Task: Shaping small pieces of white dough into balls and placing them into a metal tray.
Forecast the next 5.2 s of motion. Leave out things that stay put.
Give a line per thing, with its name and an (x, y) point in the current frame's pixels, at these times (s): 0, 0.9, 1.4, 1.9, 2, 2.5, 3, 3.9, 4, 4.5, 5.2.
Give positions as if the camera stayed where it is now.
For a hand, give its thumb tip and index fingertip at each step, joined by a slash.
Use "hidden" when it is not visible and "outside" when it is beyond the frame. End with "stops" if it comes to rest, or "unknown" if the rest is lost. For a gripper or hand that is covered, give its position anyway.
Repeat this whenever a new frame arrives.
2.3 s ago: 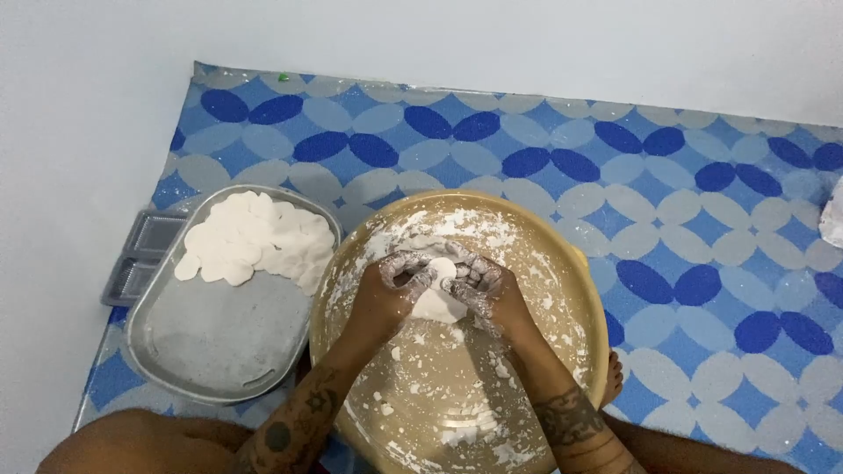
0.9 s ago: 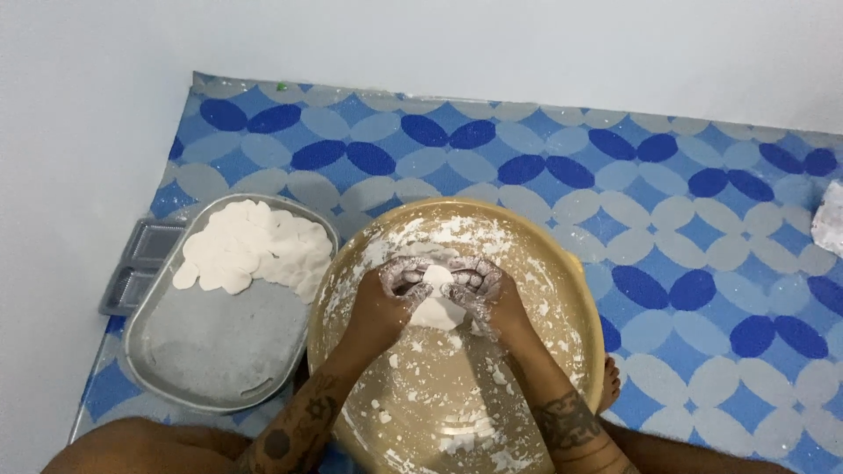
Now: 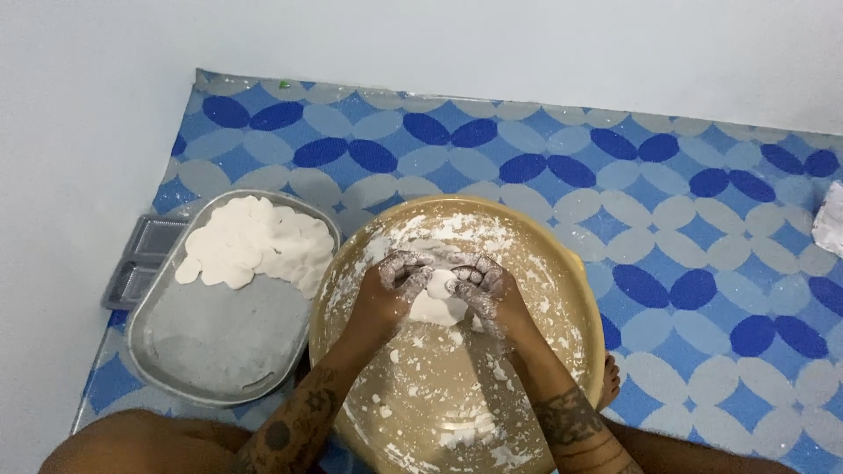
flat white dough disc: (443, 282) (440, 278) (438, 276) (432, 267) (423, 265) (323, 279) (300, 271) (268, 275) stops
small white dough piece: (478, 324) (478, 324) (478, 324) (478, 324) (478, 324) (478, 324) (478, 324) (478, 324) (478, 324) (448, 294) (478, 273)
left hand: (412, 286)/(413, 272) (415, 285)/(410, 275) (425, 296)/(420, 272) (430, 279)/(424, 266) (412, 275)/(411, 263) (312, 298)/(308, 288) (273, 293)/(265, 297) (287, 264)/(284, 252) (304, 263)/(298, 256) (422, 315)/(420, 281) (451, 302)/(471, 288)
right hand: (463, 287)/(463, 261) (475, 273)/(465, 264) (453, 292)/(451, 267) (439, 278)/(441, 274) (424, 279)/(427, 270) (318, 283)/(323, 272) (294, 274)/(297, 263) (436, 263)/(436, 256) (470, 282)/(475, 274) (458, 316)/(455, 295) (492, 298)/(484, 297)

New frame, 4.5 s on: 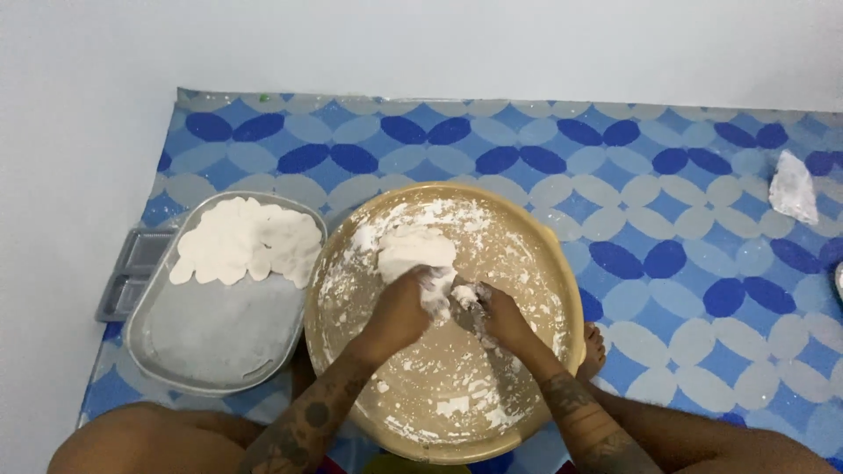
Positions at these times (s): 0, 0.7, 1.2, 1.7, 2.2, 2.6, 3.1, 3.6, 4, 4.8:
small white dough piece: (464, 295) (515, 288) (524, 306) (497, 305) (485, 296) (487, 305) (476, 303) (480, 297) (479, 304) (495, 304)
left hand: (434, 314)/(433, 278) (473, 311)/(495, 297) (442, 303)/(452, 288) (440, 343)/(443, 294) (462, 326)/(477, 276) (451, 343)/(471, 302) (438, 327)/(462, 292) (447, 331)/(471, 277) (448, 329)/(456, 300) (462, 332)/(483, 292)
right hand: (470, 314)/(467, 292) (515, 307)/(505, 304) (520, 319)/(522, 318) (498, 304)/(486, 294) (493, 311)/(484, 297) (490, 326)/(491, 287) (479, 326)/(478, 295) (492, 305)/(488, 288) (480, 322)/(483, 304) (484, 330)/(485, 323)

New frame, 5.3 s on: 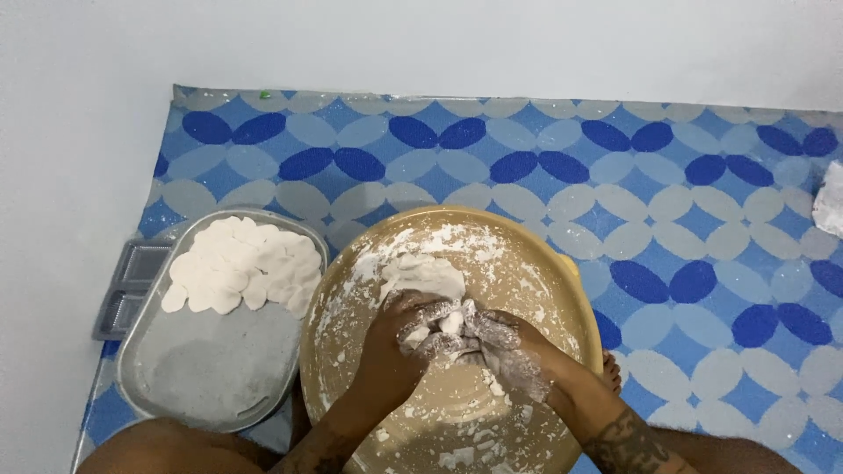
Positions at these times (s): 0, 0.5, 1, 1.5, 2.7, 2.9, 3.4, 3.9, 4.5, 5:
small white dough piece: (452, 323) (453, 340) (453, 334) (449, 340) (451, 325) (455, 323) (452, 343) (451, 316) (457, 335) (452, 318)
left hand: (426, 353)/(445, 305) (433, 359)/(454, 327) (428, 358)/(439, 335) (421, 366)/(455, 333) (432, 352)/(449, 321) (423, 356)/(440, 306) (427, 363)/(443, 343) (416, 351)/(434, 302) (425, 366)/(448, 335) (425, 356)/(441, 307)
right hand: (483, 337)/(472, 349) (466, 350)/(477, 327) (457, 346)/(457, 325) (475, 367)/(490, 314) (462, 345)/(456, 330) (471, 326)/(454, 322) (469, 359)/(466, 303) (486, 317)/(469, 313) (467, 348)/(464, 350) (471, 326)/(460, 311)

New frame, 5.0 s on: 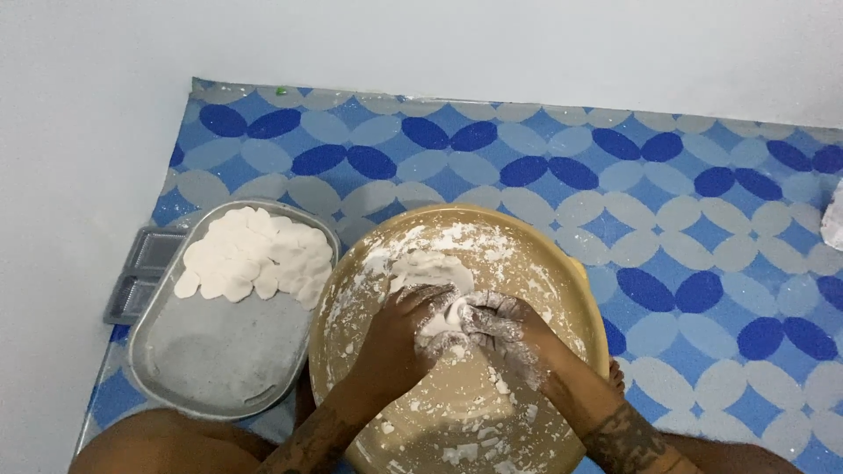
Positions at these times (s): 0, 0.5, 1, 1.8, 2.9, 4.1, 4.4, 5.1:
small white dough piece: (457, 313) (452, 322) (456, 313) (455, 319) (459, 326) stops
left hand: (430, 350)/(447, 302) (427, 350)/(452, 309) (440, 339)/(443, 320) (432, 343)/(454, 312) (414, 360)/(436, 334) (418, 364)/(461, 314) (438, 350)/(455, 317) (414, 357)/(452, 321)
right hand: (475, 322)/(464, 307) (459, 338)/(454, 336) (460, 340)/(460, 326) (468, 344)/(474, 320) (478, 345)/(479, 316) (466, 335)/(467, 341) (469, 342)/(462, 340) (466, 340)/(458, 329)

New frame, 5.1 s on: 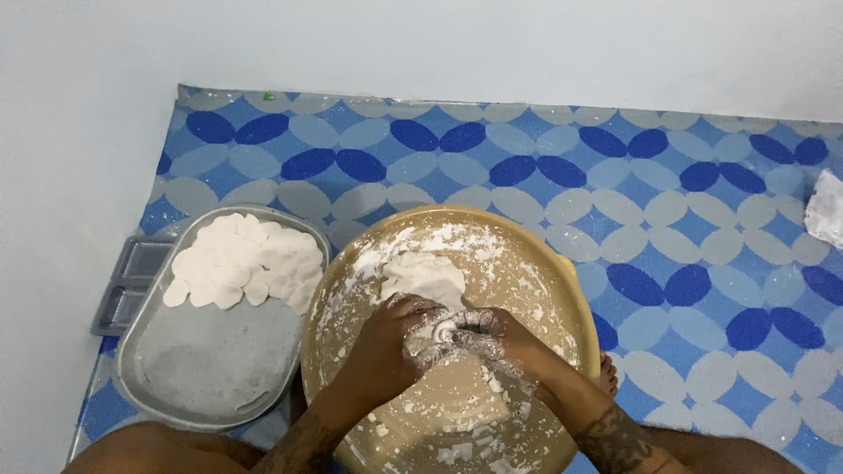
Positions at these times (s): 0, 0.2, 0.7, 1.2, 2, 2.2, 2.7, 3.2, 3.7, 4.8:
left hand: (407, 360)/(444, 323) (410, 360)/(445, 326) (406, 358)/(433, 309) (441, 356)/(445, 303) (408, 368)/(443, 319) (420, 357)/(440, 317) (413, 356)/(443, 317) (444, 355)/(434, 295) (417, 333)/(423, 324) (411, 351)/(394, 325)
right hand: (458, 341)/(451, 331) (458, 343)/(454, 342) (467, 330)/(457, 327) (467, 339)/(470, 315) (458, 343)/(449, 338) (456, 340)/(443, 337) (462, 349)/(459, 346) (460, 335)/(457, 333) (462, 326)/(455, 325) (445, 335)/(444, 312)

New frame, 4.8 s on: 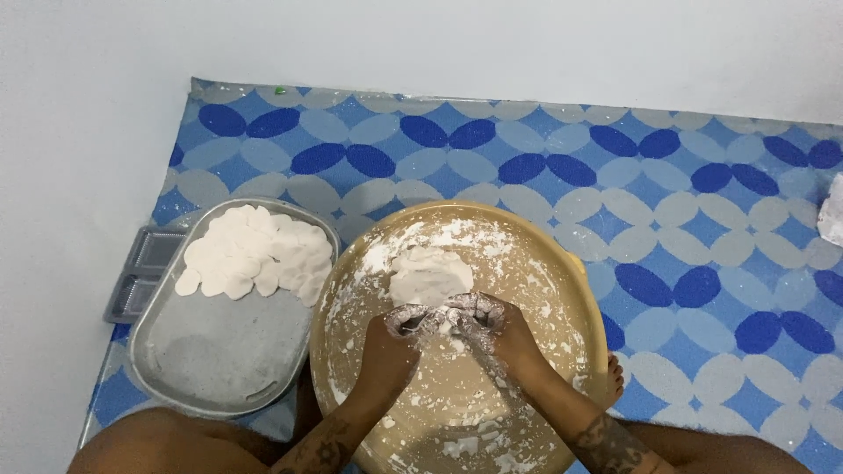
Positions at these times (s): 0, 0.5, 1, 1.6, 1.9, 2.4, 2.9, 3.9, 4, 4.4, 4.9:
left hand: (417, 347)/(400, 320) (418, 349)/(428, 313) (415, 345)/(402, 311) (412, 343)/(407, 311) (414, 345)/(399, 318) (415, 343)/(401, 311) (415, 350)/(416, 310) (424, 342)/(408, 317) (418, 345)/(410, 301) (436, 343)/(443, 308) (421, 341)/(424, 311)
right hand: (452, 331)/(451, 308) (459, 324)/(452, 318) (459, 328)/(453, 313) (455, 327)/(450, 314) (452, 340)/(477, 305) (452, 330)/(447, 307) (454, 327)/(465, 341) (460, 332)/(456, 315) (458, 327)/(453, 310) (462, 328)/(462, 325) (455, 332)/(453, 337)

